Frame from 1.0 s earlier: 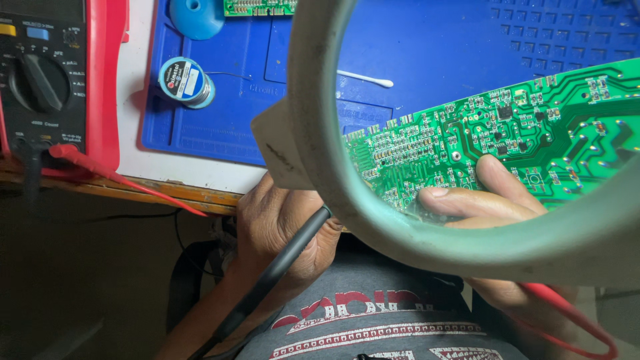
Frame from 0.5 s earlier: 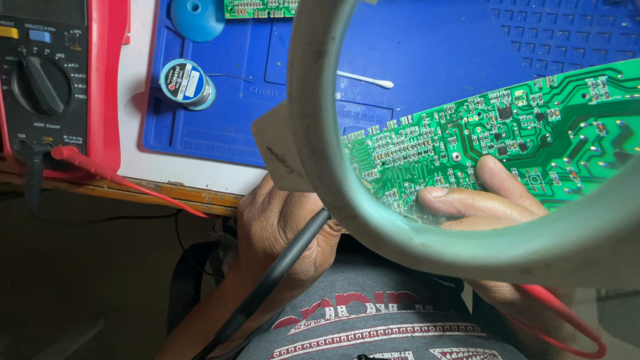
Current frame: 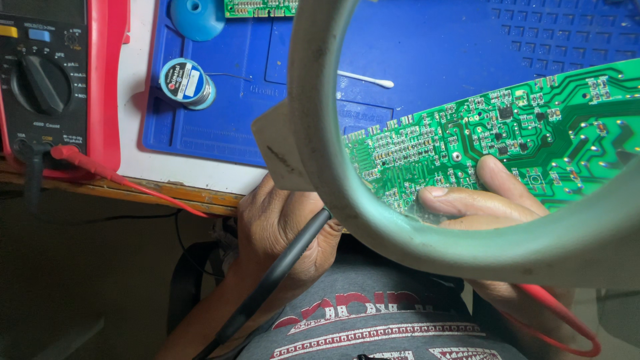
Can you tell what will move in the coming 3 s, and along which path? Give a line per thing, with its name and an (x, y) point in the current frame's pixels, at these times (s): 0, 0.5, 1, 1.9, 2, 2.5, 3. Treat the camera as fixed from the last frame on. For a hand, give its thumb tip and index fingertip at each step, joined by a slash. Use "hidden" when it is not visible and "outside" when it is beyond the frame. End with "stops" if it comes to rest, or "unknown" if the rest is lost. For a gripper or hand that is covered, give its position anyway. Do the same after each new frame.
red multimeter probe: (533, 291) (534, 291) (532, 292) (529, 291) (530, 291) (527, 290) (517, 285)
right hand: (469, 251)/(444, 217) (466, 260)/(437, 234) (497, 237)/(463, 193) (477, 251)/(430, 223) (477, 249)/(433, 219) (475, 241)/(448, 210) (439, 241)/(417, 214)

